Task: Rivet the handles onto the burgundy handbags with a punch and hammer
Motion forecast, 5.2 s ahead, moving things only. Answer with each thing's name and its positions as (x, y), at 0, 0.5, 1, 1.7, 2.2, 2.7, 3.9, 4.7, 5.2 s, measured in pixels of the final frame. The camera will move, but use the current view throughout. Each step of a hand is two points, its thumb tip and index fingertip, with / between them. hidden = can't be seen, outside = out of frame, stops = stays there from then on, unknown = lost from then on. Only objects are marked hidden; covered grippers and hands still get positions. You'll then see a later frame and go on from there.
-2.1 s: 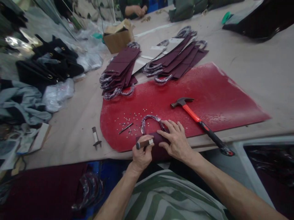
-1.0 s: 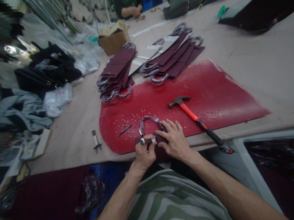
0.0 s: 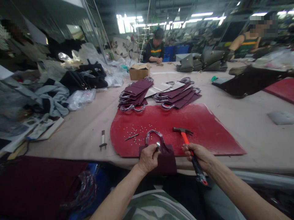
red and black claw hammer: (189, 150) (196, 150) (193, 147) (189, 144) stops
dark steel punch: (158, 146) (159, 147) (158, 147) (132, 137) (100, 128) (108, 124) stops
thin metal rod punch: (132, 137) (132, 137) (132, 137) (132, 137) (132, 137) (132, 137) (148, 143) (152, 146) (154, 146)
left hand: (157, 151)/(159, 151) (157, 151)/(159, 152) (158, 151)/(159, 152) (137, 138)/(138, 139) (106, 129)/(105, 133) (107, 127)/(106, 129) (149, 141)/(147, 142) (153, 146)/(155, 147) (155, 148)/(158, 149)
right hand: (184, 147)/(187, 147) (193, 153)/(197, 161) (189, 143)/(193, 152) (160, 155)/(157, 145) (159, 152)/(158, 143) (159, 152)/(158, 143) (158, 156)/(157, 144) (159, 156)/(158, 145) (181, 144)/(181, 138)

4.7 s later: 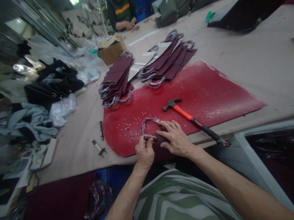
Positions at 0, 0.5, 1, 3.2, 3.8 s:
red and black claw hammer: (192, 119) (190, 119) (194, 125) (188, 106) (188, 106)
thin metal rod punch: (149, 139) (152, 136) (158, 134) (89, 142) hidden
left hand: (151, 138)/(153, 138) (154, 139)/(157, 139) (155, 139)/(158, 140) (92, 141)/(94, 143) (100, 133)/(101, 134)
right hand: (162, 143)/(157, 133) (182, 123)/(181, 116) (186, 124)/(190, 129) (161, 143)/(156, 132) (158, 139)/(155, 126)

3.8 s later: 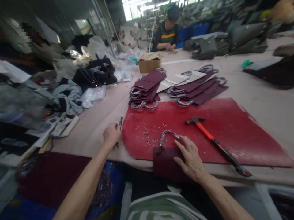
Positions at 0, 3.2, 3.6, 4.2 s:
stack of burgundy bag panels: (147, 88) (152, 85) (152, 87) (157, 94)
left hand: (121, 128)/(121, 128) (158, 97)/(148, 96) (158, 106)/(152, 97) (159, 116)/(159, 104)
right hand: (175, 156)/(176, 142) (205, 142)/(206, 137) (209, 142)/(207, 137) (210, 142)/(209, 137)

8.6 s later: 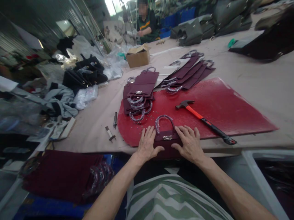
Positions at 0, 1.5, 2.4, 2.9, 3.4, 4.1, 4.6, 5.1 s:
burgundy bag panel with handle and silver clasp: (167, 145) (166, 145) (162, 140) (164, 140) (167, 141) stops
left hand: (162, 148)/(156, 130) (155, 144)/(153, 131) (157, 146)/(155, 133) unknown
right hand: (173, 141)/(175, 128) (161, 144)/(160, 129) (162, 141)/(158, 129) unknown

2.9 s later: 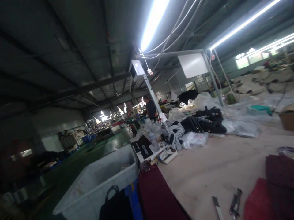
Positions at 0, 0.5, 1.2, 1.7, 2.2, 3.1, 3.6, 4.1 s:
flat two-pronged punch with white tape: (218, 210) (218, 210) (218, 210) (218, 210) (213, 216) outside outside outside

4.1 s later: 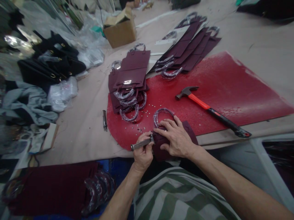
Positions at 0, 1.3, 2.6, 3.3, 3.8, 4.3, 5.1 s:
red and black claw hammer: (209, 109) (209, 109) (244, 160) (215, 113) (218, 120) stops
flat two-pronged punch with white tape: (143, 143) (151, 138) (154, 132) (152, 135) (150, 133) (147, 136) (176, 135)
burgundy bag panel with handle and silver clasp: (172, 142) (172, 142) (172, 142) (172, 142) (176, 146) (177, 145) (186, 143)
left hand: (150, 141)/(151, 139) (155, 139)/(157, 135) (156, 139)/(158, 137) (156, 139)/(157, 136) (155, 137)/(156, 133) (155, 138)/(155, 134) (184, 135)/(186, 132)
right hand: (162, 146)/(154, 129) (162, 143)/(156, 128) (215, 177)/(221, 183) (203, 126)/(201, 112) (185, 140)/(183, 124) stops

